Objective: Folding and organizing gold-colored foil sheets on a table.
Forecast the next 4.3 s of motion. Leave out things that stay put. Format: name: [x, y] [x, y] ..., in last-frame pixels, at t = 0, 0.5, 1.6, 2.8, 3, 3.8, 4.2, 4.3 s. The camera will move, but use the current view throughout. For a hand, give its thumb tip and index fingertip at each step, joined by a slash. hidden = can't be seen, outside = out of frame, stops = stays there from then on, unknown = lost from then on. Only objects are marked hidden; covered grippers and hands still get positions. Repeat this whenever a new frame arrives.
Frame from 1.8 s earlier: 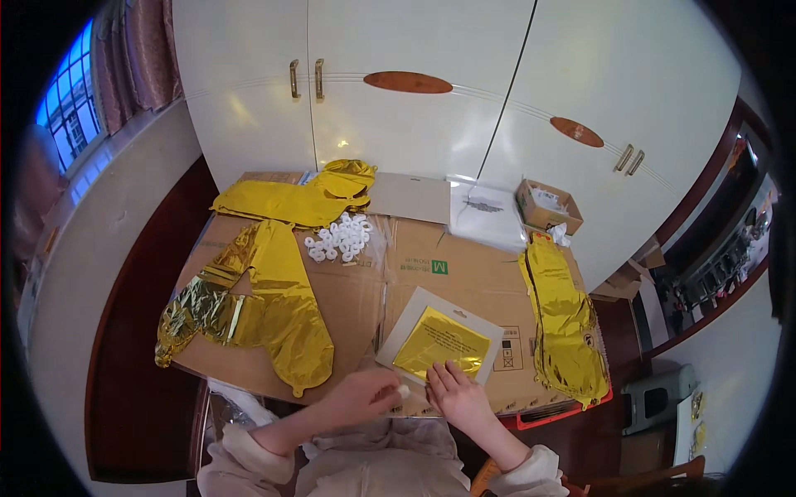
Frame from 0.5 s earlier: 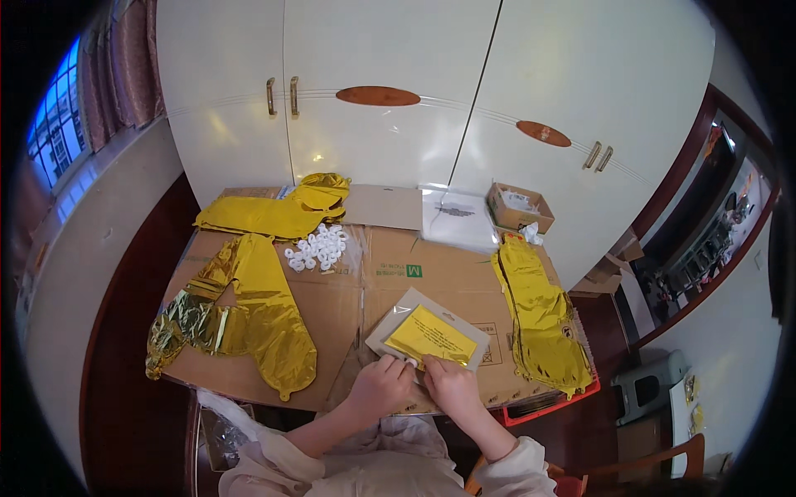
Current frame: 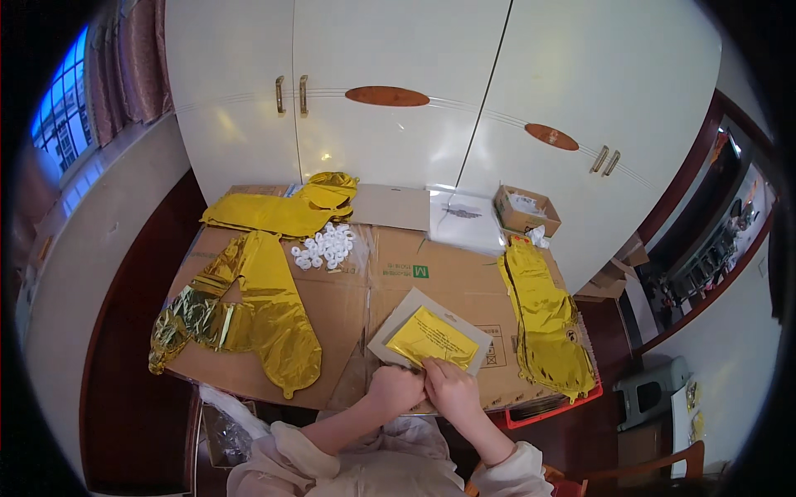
clear plastic straw: hidden hidden hidden hidden hidden [362, 383] [384, 373] [383, 374]
left hand: [420, 391]/[411, 384] [420, 396]/[419, 373] [389, 395]/[392, 381] [358, 260]/[352, 263] [332, 268]/[322, 270] [356, 398]/[342, 400] [378, 375]/[364, 375] [375, 377]/[363, 376]
right hand: [429, 377]/[430, 361] [432, 378]/[432, 362] [414, 348]/[424, 324] [395, 353]/[402, 321] [386, 359]/[399, 322] stops

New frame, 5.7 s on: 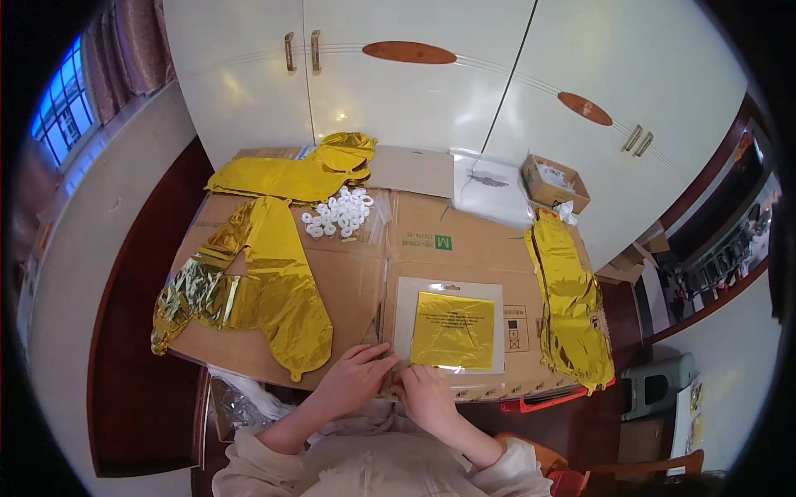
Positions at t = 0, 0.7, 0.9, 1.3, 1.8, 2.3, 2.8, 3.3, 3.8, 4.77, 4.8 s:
clear packet with card and folded gold foil: [450, 328] [452, 331] [452, 333] [450, 335] [449, 357] [448, 356] [448, 355] [449, 354] [448, 353] [465, 342] [463, 343]
left hand: [385, 378]/[397, 359] [387, 396]/[398, 368] [390, 403]/[396, 371] [387, 400]/[394, 375] [392, 406]/[396, 401] [395, 397]/[392, 397] [395, 388]/[387, 393] [379, 375]/[376, 372] [416, 414]/[426, 391] [399, 342]/[393, 303] [397, 339]/[389, 299]
right hand: [399, 389]/[403, 382] [582, 381]/[576, 389] [597, 385]/[595, 388] [489, 403]/[496, 376] [484, 408]/[490, 398] [487, 399]/[490, 401] [486, 395]/[491, 403] [497, 396]/[506, 385] [484, 407]/[485, 388] [508, 366]/[515, 364] [508, 365]/[516, 365]

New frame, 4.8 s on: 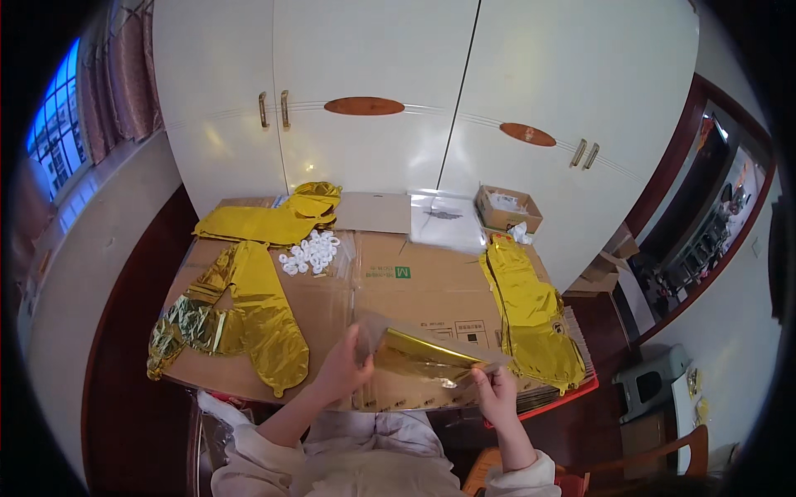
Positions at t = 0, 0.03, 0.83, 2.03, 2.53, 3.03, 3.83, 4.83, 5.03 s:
clear packet with card and folded gold foil: [427, 354] [425, 355] [421, 353] [464, 421] [511, 418] [529, 409] hidden hidden hidden
left hand: [368, 359]/[359, 325] [367, 358]/[355, 322] [372, 359]/[359, 330] [401, 430]/[406, 412] [463, 431]/[475, 420] [512, 408]/[522, 399] [506, 413]/[508, 401] [412, 459]/[416, 457] [330, 448]/[335, 452]
right hand: [470, 372]/[476, 370] [469, 371]/[477, 370] [460, 367]/[460, 365] [503, 424]/[504, 425] [534, 422]/[540, 413] [522, 423]/[525, 414] [539, 412]/[537, 417] [446, 428]/[456, 411] [401, 440]/[415, 415]

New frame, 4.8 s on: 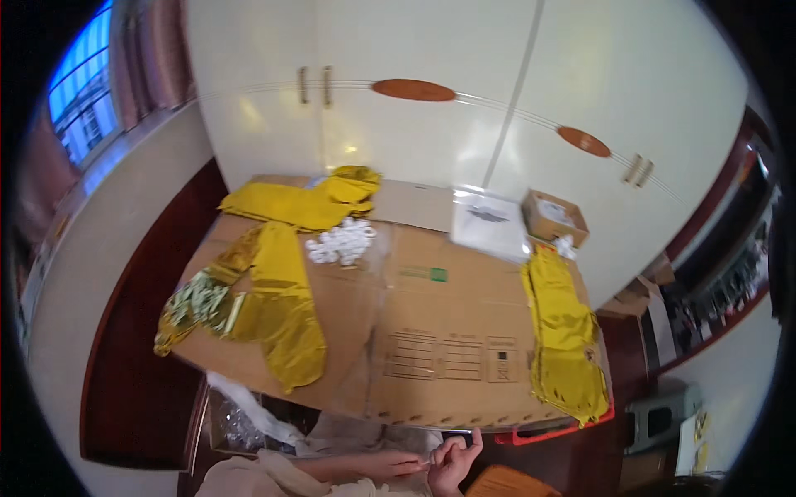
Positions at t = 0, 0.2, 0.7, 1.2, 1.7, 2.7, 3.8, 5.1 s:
left hand: [416, 471]/[420, 468] [334, 446]/[339, 451] [223, 419]/[230, 420] [166, 379]/[165, 382] [240, 301]/[238, 288] [253, 304]/[253, 303] [286, 365]/[285, 341] [286, 330]/[281, 325]
right hand: [457, 444]/[471, 428] [409, 451]/[428, 428] [321, 383]/[304, 360] [322, 364]/[319, 360] [404, 293]/[403, 275] [559, 250]/[566, 249] [312, 370]/[298, 347] [313, 357]/[306, 336]

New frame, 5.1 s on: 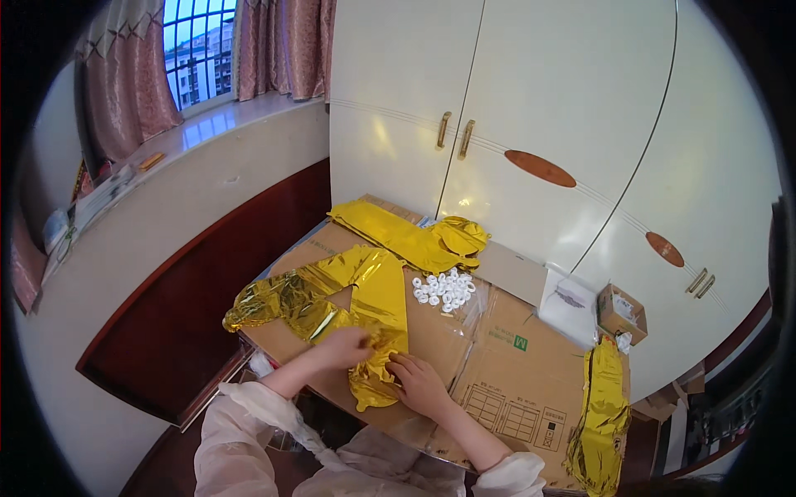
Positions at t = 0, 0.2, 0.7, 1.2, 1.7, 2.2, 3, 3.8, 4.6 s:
gold foil letter A balloon: [377, 304] [369, 299] [316, 227] [191, 200] [185, 164] [454, 366] [483, 366] [495, 364] [490, 361]
left hand: [372, 352]/[366, 345] [337, 317]/[338, 316] [247, 179]/[255, 177] [129, 141]/[137, 135] [157, 80]/[163, 74] [512, 434]/[507, 429] [416, 367]/[414, 332] [461, 417]/[481, 395] [582, 439]/[590, 433]
right hand: [389, 384]/[389, 364] [386, 385]/[389, 361] [386, 385]/[390, 362] [382, 387]/[383, 363] [388, 384]/[393, 361] [533, 386]/[518, 380] [529, 417]/[541, 391] [584, 445]/[597, 422] [589, 447]/[587, 444]

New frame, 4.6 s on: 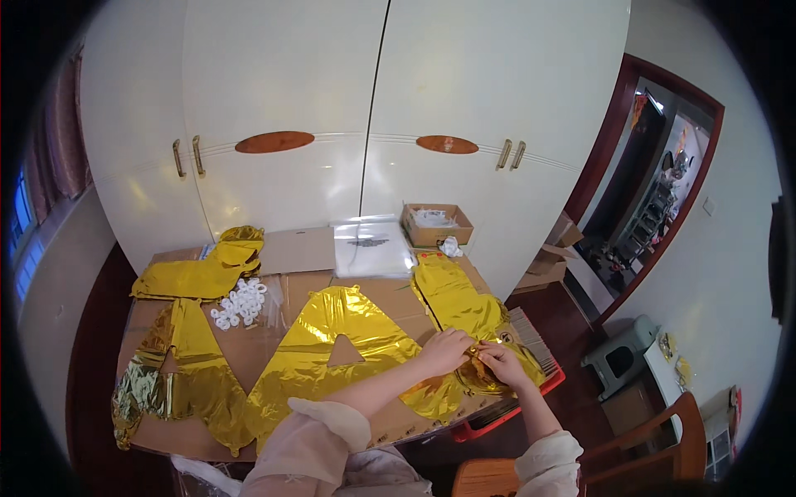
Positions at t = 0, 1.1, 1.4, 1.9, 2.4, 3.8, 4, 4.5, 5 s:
gold foil letter L balloon: [470, 317] [486, 329] [527, 275] [501, 263] [473, 315] [571, 192] [573, 213] [440, 282] [360, 357]
left hand: [464, 356]/[468, 346] [461, 373]/[469, 364] [461, 374]/[467, 364] [471, 373]/[468, 355] [477, 343]/[476, 348] unknown
right hand: [480, 357]/[477, 355] [513, 329]/[516, 332] [564, 261]/[564, 265] [547, 257]/[547, 250] [487, 349]/[502, 343] [620, 175]/[620, 175] [611, 193]/[612, 189] [432, 367]/[416, 352] [349, 437]/[341, 424]

